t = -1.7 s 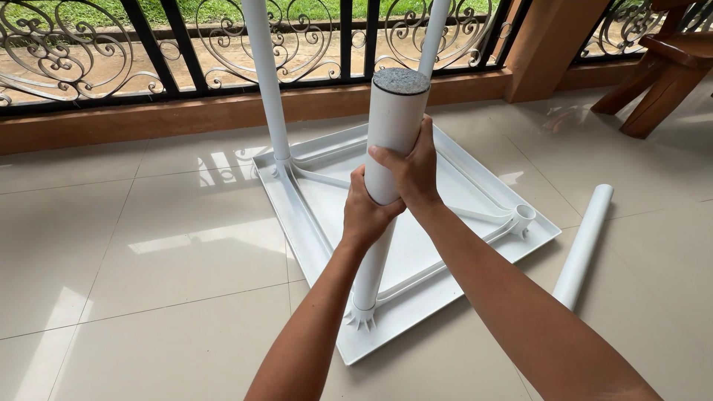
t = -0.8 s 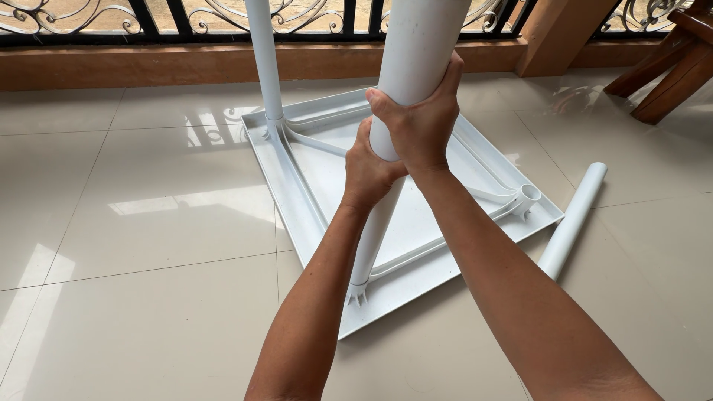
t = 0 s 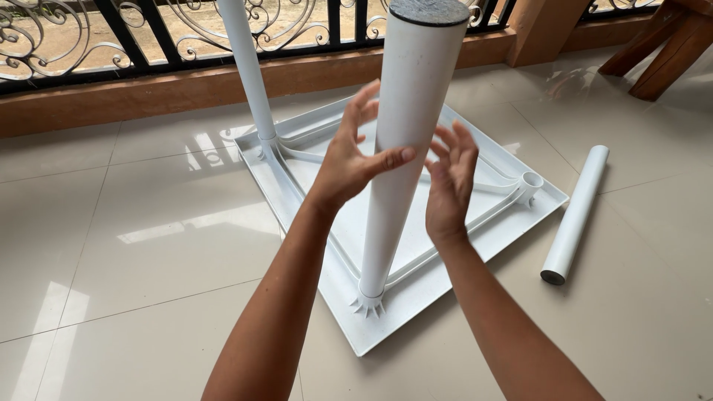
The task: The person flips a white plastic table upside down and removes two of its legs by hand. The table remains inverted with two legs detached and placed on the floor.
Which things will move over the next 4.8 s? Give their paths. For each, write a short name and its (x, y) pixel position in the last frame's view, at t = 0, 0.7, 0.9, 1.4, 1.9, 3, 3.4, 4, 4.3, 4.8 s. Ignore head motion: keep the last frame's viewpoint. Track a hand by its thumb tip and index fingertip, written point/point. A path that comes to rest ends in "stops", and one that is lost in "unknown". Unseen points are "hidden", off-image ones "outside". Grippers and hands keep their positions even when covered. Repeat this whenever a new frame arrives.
white plastic table leg with dark end cap: (399, 167) (402, 167) (400, 165) (408, 156) (388, 163) (408, 148) (413, 164) (440, 152) (451, 150) (458, 152)
left hand: (414, 156)/(377, 82) (435, 129)/(422, 75) (444, 125)/(412, 75) (436, 178)/(421, 104) (434, 173)/(388, 139) (465, 149)/(405, 101) (404, 202)/(385, 154) (453, 214)/(422, 149) (456, 189)/(451, 114) (485, 178)/(453, 136)
right hand: (418, 163)/(447, 121) (366, 213)/(402, 179) (371, 217)/(398, 173) (366, 222)/(413, 198) (367, 254)/(387, 205) (376, 245)/(405, 205) (405, 243)/(414, 199) (427, 66)/(491, 39) (442, 67)/(501, 39) (465, 91)/(485, 48)

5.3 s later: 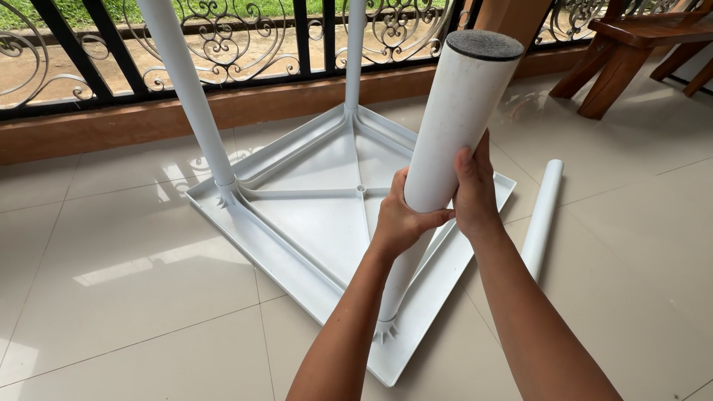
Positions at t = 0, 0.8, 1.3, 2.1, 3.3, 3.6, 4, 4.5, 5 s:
white plastic table leg with dark end cap: (428, 195) (433, 193) (434, 181) (449, 169) (462, 168) (474, 179) (484, 185) (499, 160) (499, 160)
left hand: (455, 216)/(423, 167) (458, 213)/(428, 165) (442, 194)/(436, 136) (465, 153)/(487, 130) (499, 91)/(511, 57) (522, 86)/(503, 56) (535, 97)/(483, 61) (400, 258)/(380, 250) (395, 308)/(375, 282)
right hand: (465, 154)/(461, 117) (392, 243)/(429, 220) (387, 249)/(425, 223) (401, 217)/(440, 197) (404, 164)/(462, 141) (418, 172)/(457, 143) (435, 196)/(453, 140) (448, 315)/(450, 302) (463, 327)/(467, 307)

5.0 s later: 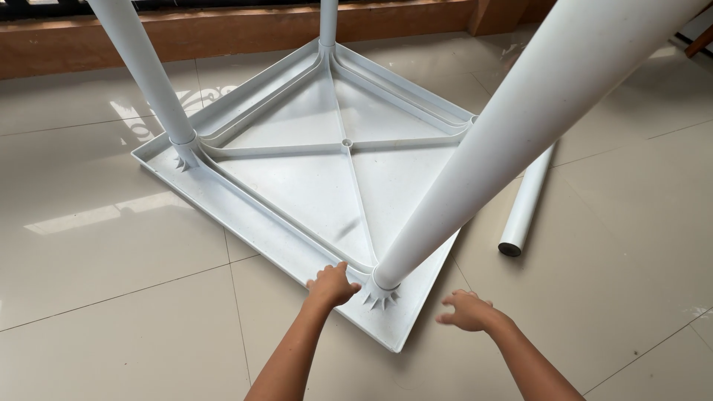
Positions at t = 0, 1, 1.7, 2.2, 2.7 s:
white plastic table leg with dark end cap: (501, 145) (492, 167) (497, 142) (534, 137) (573, 121)
left hand: (364, 287)/(345, 259) (493, 237)/(477, 123) (506, 207)/(469, 162) (533, 201)/(502, 113) (566, 172)/(553, 114)
right hand: (433, 309)/(438, 288) (598, 46)/(607, 27) (566, 62)/(587, 30) outside outside

